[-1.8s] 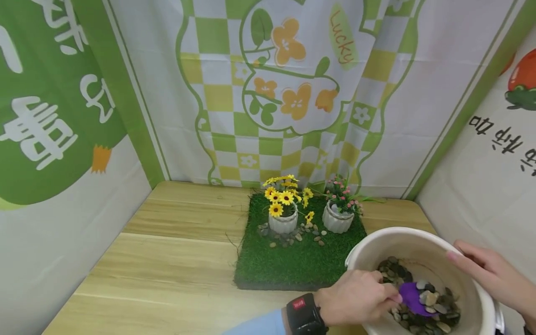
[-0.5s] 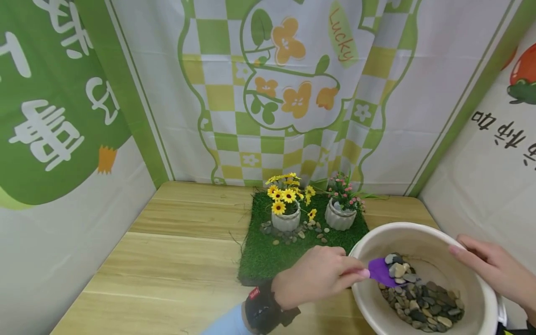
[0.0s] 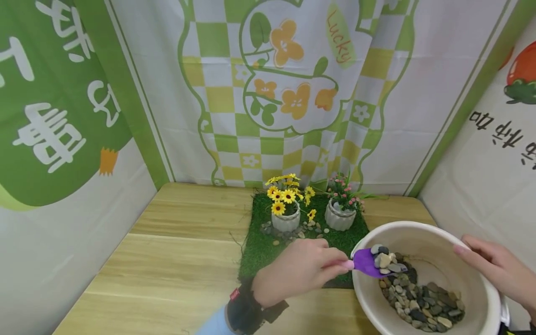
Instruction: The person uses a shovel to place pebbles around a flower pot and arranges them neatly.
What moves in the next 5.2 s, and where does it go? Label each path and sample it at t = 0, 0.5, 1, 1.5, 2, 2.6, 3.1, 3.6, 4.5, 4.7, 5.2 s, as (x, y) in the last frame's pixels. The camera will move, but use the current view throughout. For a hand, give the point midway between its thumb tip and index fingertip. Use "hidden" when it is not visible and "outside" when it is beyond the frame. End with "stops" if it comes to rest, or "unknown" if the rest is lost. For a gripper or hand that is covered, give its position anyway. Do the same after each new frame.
purple shovel with pink handle: (358, 262) (339, 254) (323, 245) (315, 240) (315, 234) (312, 231) (312, 233) (311, 231) (308, 230) (307, 231) (320, 235)
scoopful of pebbles: (386, 260) (365, 251) (349, 243) (338, 236) (334, 231) (327, 228) (329, 229) (329, 231) stops
left hand: (340, 264) (321, 257) (307, 250) (300, 244) (302, 237) (300, 235) (301, 235) (301, 233) (296, 230) (297, 231) (310, 235)

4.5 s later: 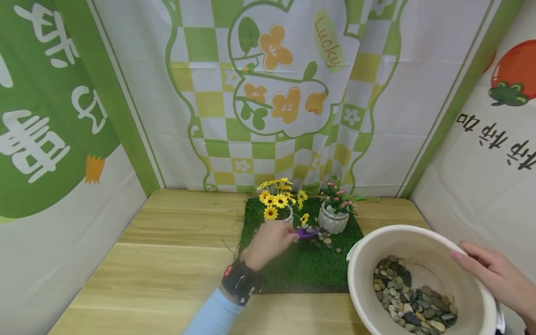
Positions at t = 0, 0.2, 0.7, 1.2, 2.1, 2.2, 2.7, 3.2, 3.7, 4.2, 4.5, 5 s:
purple shovel with pink handle: (301, 234) (300, 236) (313, 239) (325, 239) (328, 233) (326, 233) (318, 229) (316, 224) (322, 228) (334, 243) (341, 252) (349, 268)
scoopful of pebbles: (322, 240) (323, 239) (324, 237) (333, 244) (332, 238) stops
left hand: (289, 235) (290, 236) (303, 239) (314, 238) (309, 232) (307, 232) (301, 229) (299, 224) (305, 231) (315, 246) (321, 254) (333, 267)
right hand: (442, 255) (442, 255) (443, 256) (444, 257) (440, 254) (439, 254) (439, 252) (436, 250) (434, 245) stops

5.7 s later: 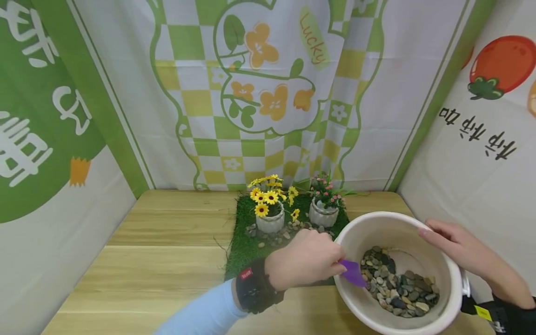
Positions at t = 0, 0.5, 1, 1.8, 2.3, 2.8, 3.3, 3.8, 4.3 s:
purple shovel with pink handle: (345, 269) (352, 283) (357, 289) (370, 299) (381, 303) (382, 298) (389, 290) (387, 276) (381, 269)
small scoopful of pebbles: hidden hidden hidden hidden hidden hidden (409, 290) (408, 276) (402, 268)
left hand: (332, 266) (339, 279) (345, 278) (357, 288) (365, 297) (362, 299) (368, 297) (369, 284) (365, 276)

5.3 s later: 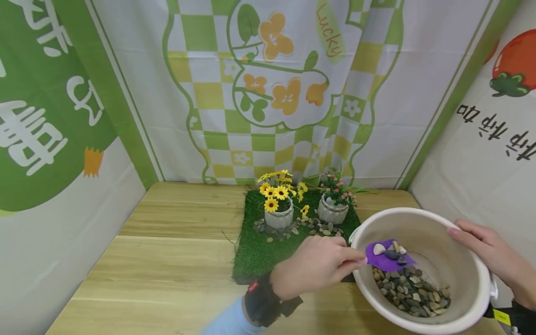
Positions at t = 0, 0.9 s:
purple shovel with pink handle: (371, 257) (339, 240)
white plastic bucket: (421, 270) (431, 265)
small scoopful of pebbles: (391, 251) (358, 232)
left hand: (355, 260) (323, 244)

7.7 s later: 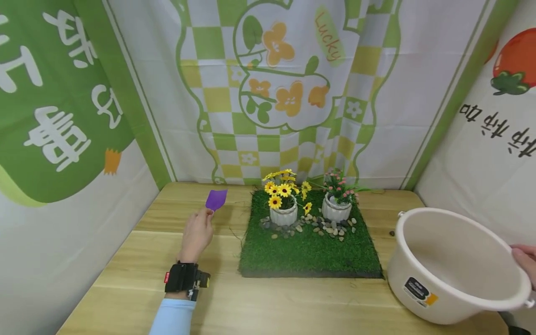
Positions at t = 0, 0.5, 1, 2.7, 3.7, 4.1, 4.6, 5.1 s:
purple shovel with pink handle: (213, 207) (213, 212) (215, 214) (218, 213) (219, 221) stops
white plastic bucket: hidden (453, 268) (454, 268) (452, 266) (452, 266) (454, 267) (452, 260) (438, 238)
left hand: (206, 212) (206, 219) (208, 219) (238, 214) (360, 229) (401, 247) (406, 254) (397, 232)

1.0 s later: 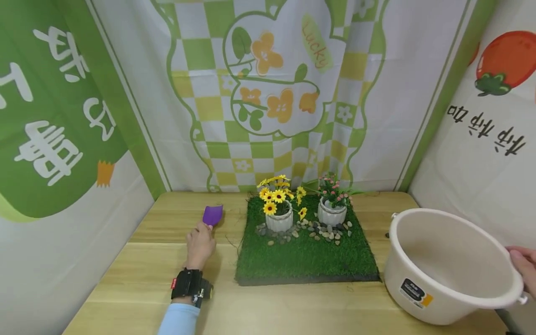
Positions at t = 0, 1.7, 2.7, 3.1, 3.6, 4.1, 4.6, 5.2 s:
white plastic bucket: (449, 267) (447, 265) (447, 265) (449, 266) (446, 259) (432, 238) (419, 221) hidden
left hand: (204, 227) (233, 221) (355, 232) (395, 248) (400, 255) (391, 233) (379, 213) unknown
right hand: (498, 246) (518, 257) (498, 241) (488, 239) (481, 230) (469, 215) (455, 203) unknown

